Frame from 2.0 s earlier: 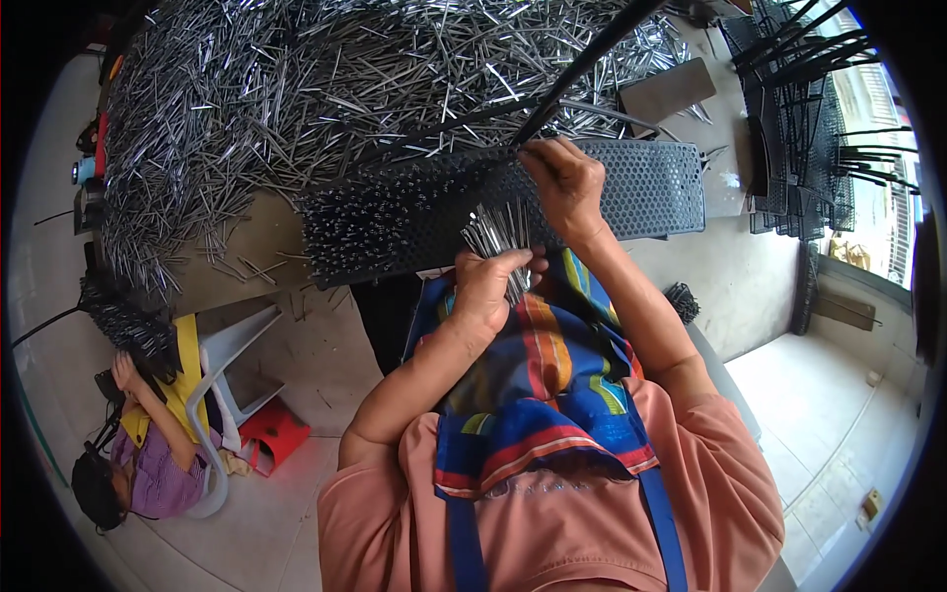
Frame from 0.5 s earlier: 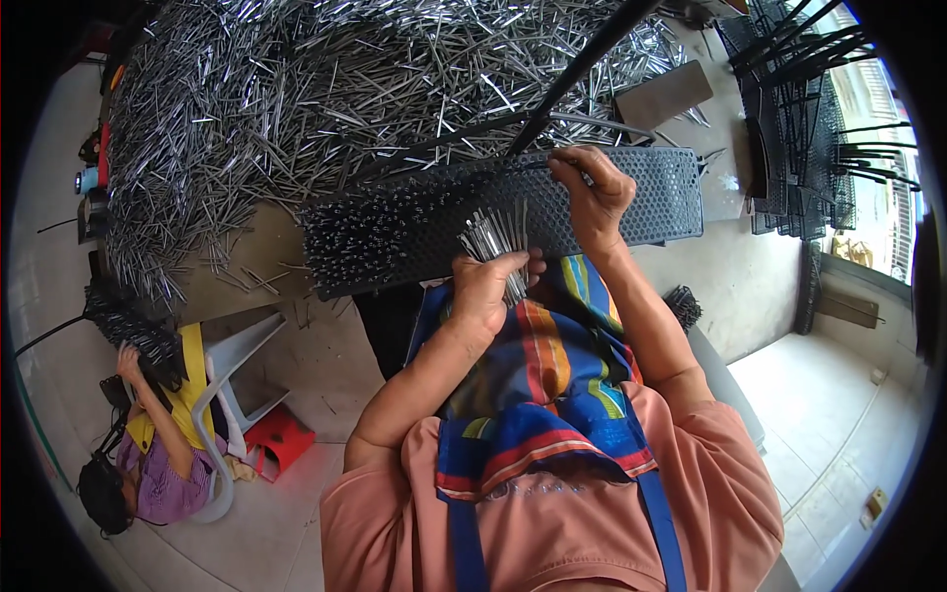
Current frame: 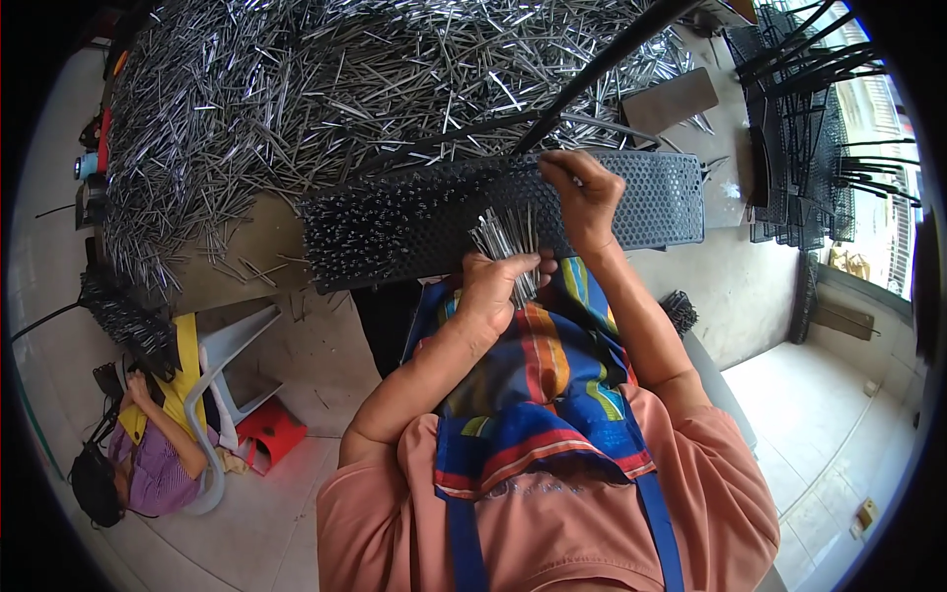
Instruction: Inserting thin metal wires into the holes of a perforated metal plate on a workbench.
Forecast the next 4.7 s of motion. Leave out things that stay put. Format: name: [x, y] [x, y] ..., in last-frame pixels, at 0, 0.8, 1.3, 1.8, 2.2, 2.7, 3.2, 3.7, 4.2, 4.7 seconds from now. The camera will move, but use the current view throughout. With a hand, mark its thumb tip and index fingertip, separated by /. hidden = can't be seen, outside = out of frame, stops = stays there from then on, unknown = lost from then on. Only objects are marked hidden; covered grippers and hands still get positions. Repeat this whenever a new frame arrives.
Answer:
bundle of thin metal wires: [509, 250] [511, 246] [512, 241] [509, 240] [513, 239] [515, 242] [519, 237] [518, 234] [521, 235] [527, 237]
left hand: [537, 254]/[537, 239] [537, 255]/[537, 239] [536, 250]/[536, 230] [535, 249]/[537, 235] [539, 249]/[539, 234] [541, 253]/[542, 234] [544, 245]/[545, 233] [548, 241]/[547, 227] stops
right hand: [549, 165]/[548, 154] [553, 168]/[551, 153] [553, 167]/[550, 156] [540, 156]/[545, 155] [538, 163]/[545, 157] [566, 194]/[569, 201] [559, 167]/[561, 157] [567, 168]/[568, 156] [605, 158]/[606, 157] [577, 163]/[578, 154]

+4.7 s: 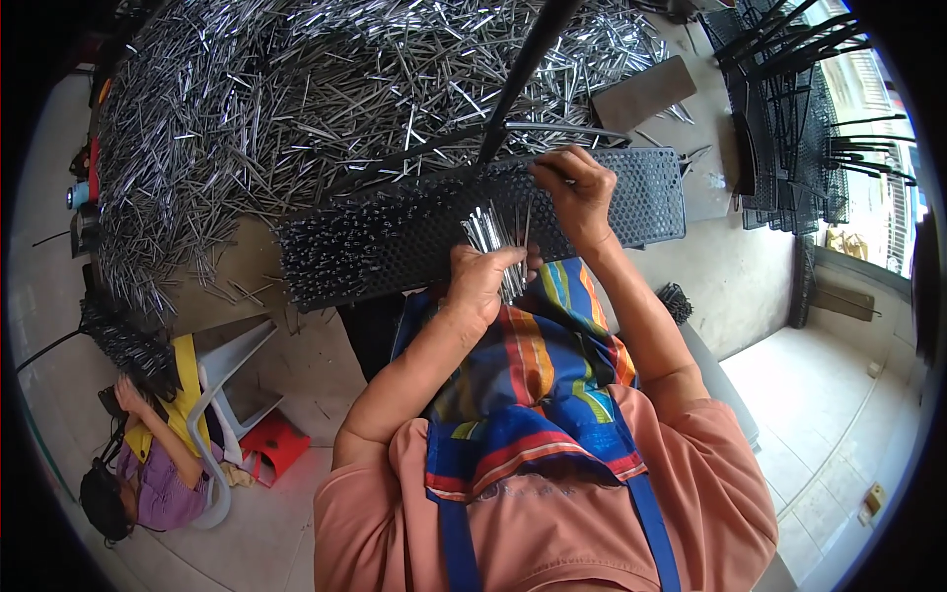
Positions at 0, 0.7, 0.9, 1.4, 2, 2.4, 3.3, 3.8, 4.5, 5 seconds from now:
bundle of thin metal wires: [497, 246] [495, 244] [494, 242] [493, 241] [505, 240] [502, 235] [485, 222] [485, 262] [453, 257] [455, 260]
left hand: [523, 250]/[523, 235] [522, 248]/[523, 231] [520, 249]/[521, 232] [519, 254]/[520, 234] [530, 253]/[530, 237] [526, 244]/[528, 227] [511, 221]/[510, 204] [509, 278]/[511, 259] [481, 268]/[485, 258] [482, 269]/[483, 255]
right hand: [543, 167]/[543, 158] [535, 160]/[532, 147] [543, 169]/[540, 151] [551, 167]/[554, 158] [550, 183]/[554, 175] [584, 166]/[583, 165] [547, 227]/[558, 193] [509, 232]/[507, 231] [519, 195]/[521, 195] [475, 186]/[477, 176]

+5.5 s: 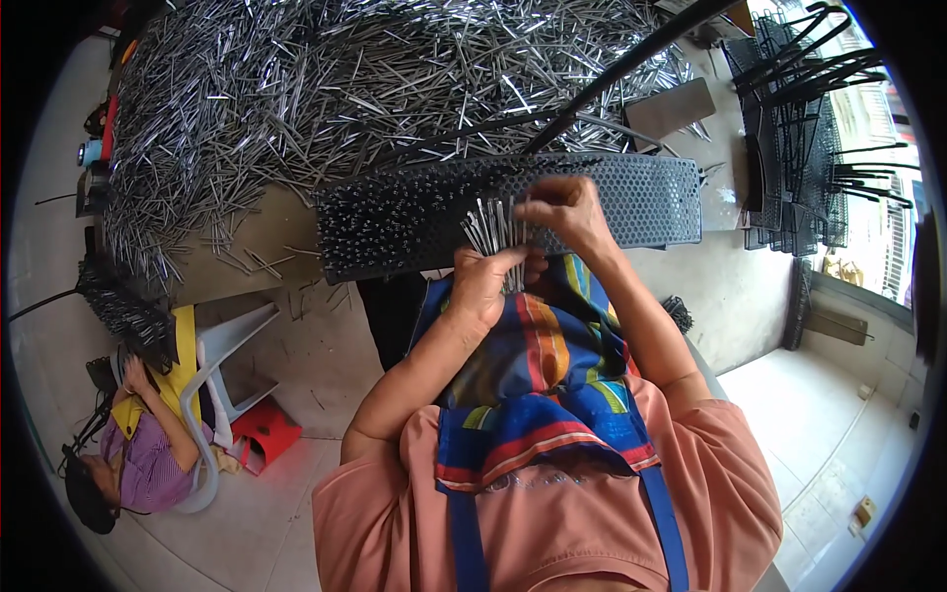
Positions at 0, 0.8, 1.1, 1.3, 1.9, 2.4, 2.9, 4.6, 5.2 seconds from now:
bundle of thin metal wires: [497, 238] [498, 238] [501, 239] [500, 236] [510, 233] [515, 234] [514, 230] [517, 243] [509, 245]
right hand: [528, 201]/[534, 200] [549, 167]/[556, 160] [545, 168]/[549, 160] [543, 170]/[546, 166] [578, 162]/[580, 157] [561, 169]/[564, 158] [553, 197]/[555, 193] [576, 179]/[575, 149] [569, 180]/[568, 169]

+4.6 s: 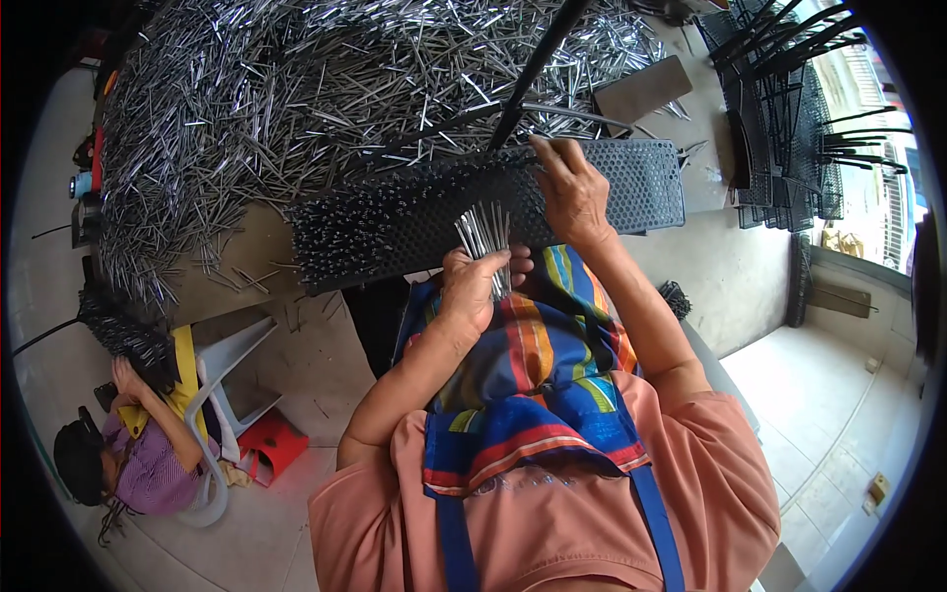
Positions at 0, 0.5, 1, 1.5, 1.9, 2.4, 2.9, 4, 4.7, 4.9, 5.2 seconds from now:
bundle of thin metal wires: [487, 243] [479, 245] [480, 242] [483, 248] [483, 248] [483, 251] [496, 236] [467, 253] stops
left hand: [508, 250]/[512, 238] [500, 252]/[502, 241] [501, 251]/[504, 239] [507, 256]/[510, 246] [506, 257]/[508, 245] [507, 260]/[509, 250] [519, 246]/[522, 237] [495, 259]/[495, 243] stops
right hand: [542, 172]/[536, 142] [535, 174]/[533, 162] [528, 173]/[536, 174] [554, 171]/[560, 171] [559, 206]/[552, 194] [548, 261]/[541, 247] [561, 153]/[563, 142] [499, 217]/[504, 204] [511, 177]/[511, 170] [500, 174]/[500, 165] [486, 181]/[490, 169]

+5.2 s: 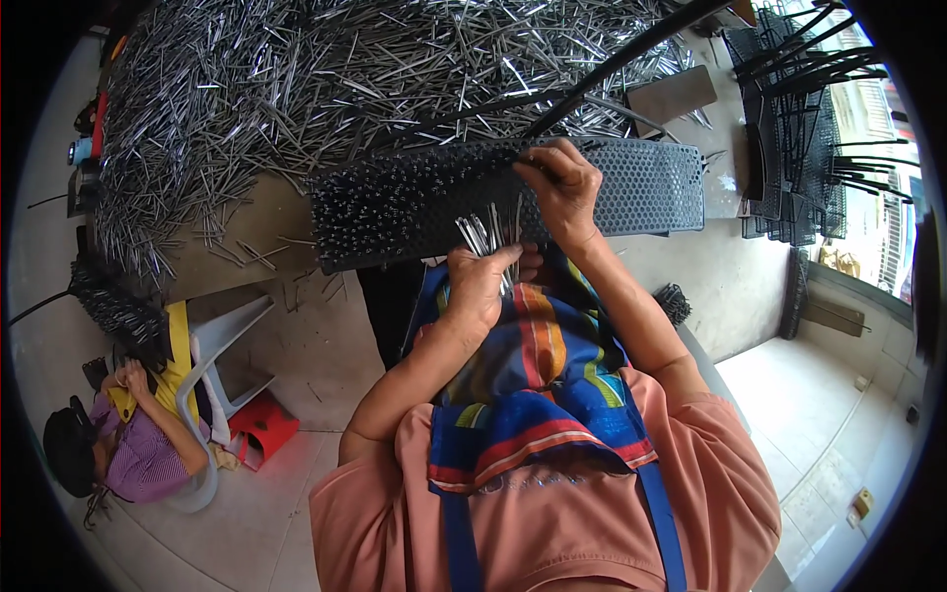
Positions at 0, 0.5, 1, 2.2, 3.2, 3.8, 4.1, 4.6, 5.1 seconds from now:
bundle of thin metal wires: [491, 241] [492, 237] [493, 234] [508, 241] [512, 232] [509, 235] [513, 234] [515, 225] [518, 221]
left hand: [517, 245]/[520, 233] [517, 239]/[519, 230] [519, 240]/[519, 228] [527, 255]/[530, 238] [533, 240]/[532, 225] [527, 239]/[529, 222] [531, 238]/[531, 224] [531, 230]/[534, 216] [533, 228]/[538, 213]
right hand: [523, 167]/[528, 155] [515, 170]/[518, 162] [505, 163]/[508, 152] [558, 154]/[557, 146] [545, 164]/[545, 155] [584, 157]/[584, 151] [566, 164]/[566, 155] [560, 156]/[552, 139] [559, 163]/[548, 132]

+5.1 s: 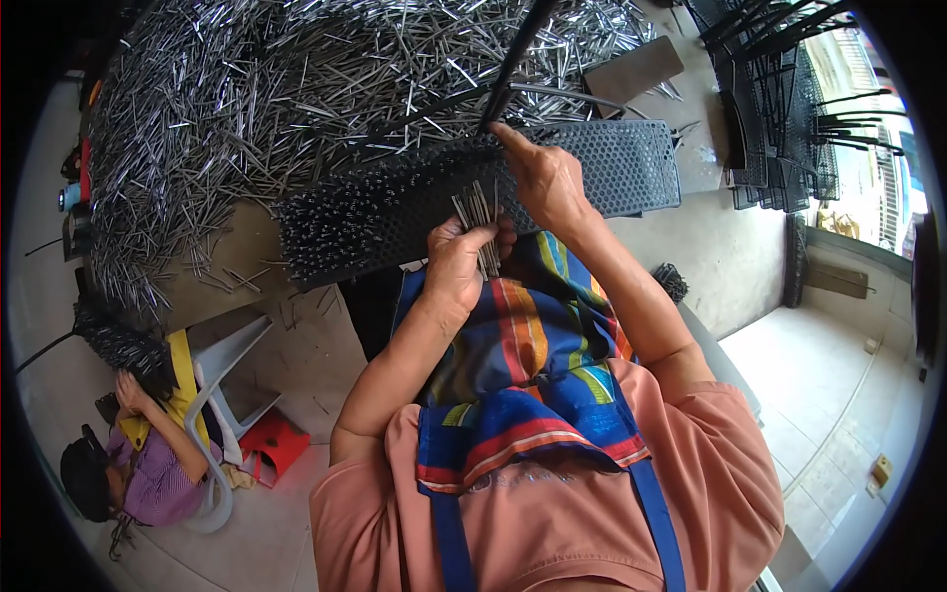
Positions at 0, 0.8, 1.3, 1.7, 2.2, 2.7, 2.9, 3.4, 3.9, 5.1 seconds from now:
bundle of thin metal wires: [479, 221] [482, 231] [484, 233] [484, 275] [476, 252] [466, 254] [467, 251] [458, 250] [459, 236] [465, 247]
left hand: [494, 226]/[498, 209] [503, 230]/[511, 221] [502, 233]/[510, 229] [497, 288]/[505, 271] [489, 265]/[492, 245] [485, 260]/[486, 244] [489, 256]/[490, 240] [470, 252]/[474, 233] stops
right hand: [513, 157]/[498, 127] [519, 190]/[527, 198] [528, 186]/[532, 193] [537, 148]/[542, 143] [530, 144]/[532, 135] [537, 157]/[537, 147] [501, 210]/[503, 208] [488, 162]/[493, 155] [483, 161]/[485, 152] [515, 153]/[518, 153]

